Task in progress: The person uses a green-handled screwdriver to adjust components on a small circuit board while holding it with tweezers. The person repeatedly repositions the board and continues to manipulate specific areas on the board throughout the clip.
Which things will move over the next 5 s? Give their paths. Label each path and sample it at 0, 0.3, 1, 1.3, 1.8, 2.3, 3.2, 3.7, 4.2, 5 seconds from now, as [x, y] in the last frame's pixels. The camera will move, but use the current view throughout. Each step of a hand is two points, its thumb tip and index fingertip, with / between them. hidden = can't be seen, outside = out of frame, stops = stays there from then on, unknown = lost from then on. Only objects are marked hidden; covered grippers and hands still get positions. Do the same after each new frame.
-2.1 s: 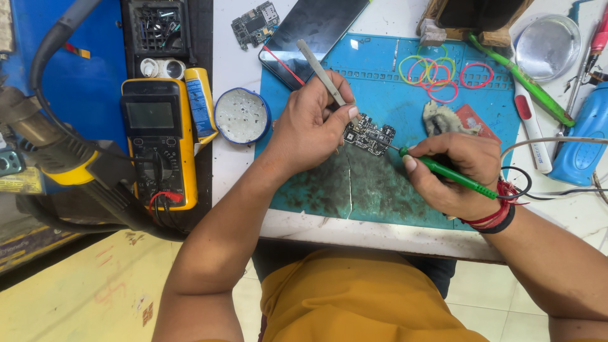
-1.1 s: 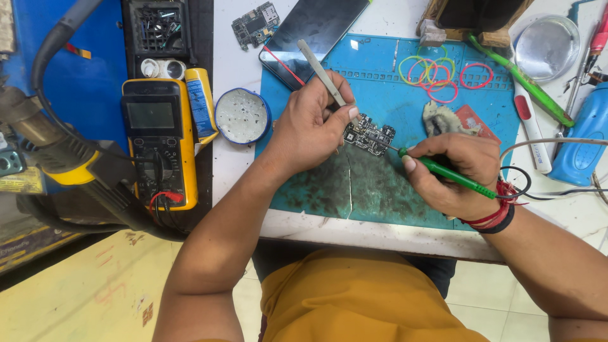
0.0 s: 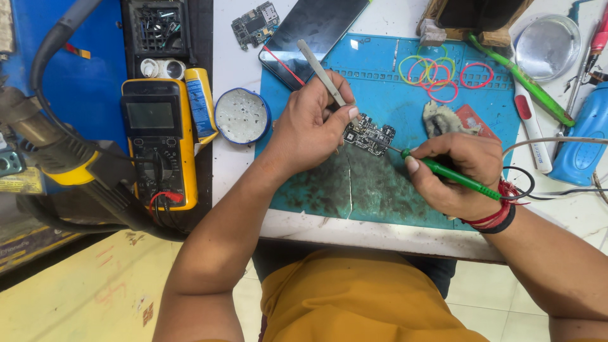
right hand: [412, 158]/[420, 153] [412, 158]/[420, 153] [412, 156]/[421, 152] [412, 157]/[419, 153] [412, 157]/[421, 153] [414, 158]/[423, 153] [415, 156]/[423, 153] [416, 159]/[425, 155] [421, 155]/[429, 152] [421, 150]/[429, 147]

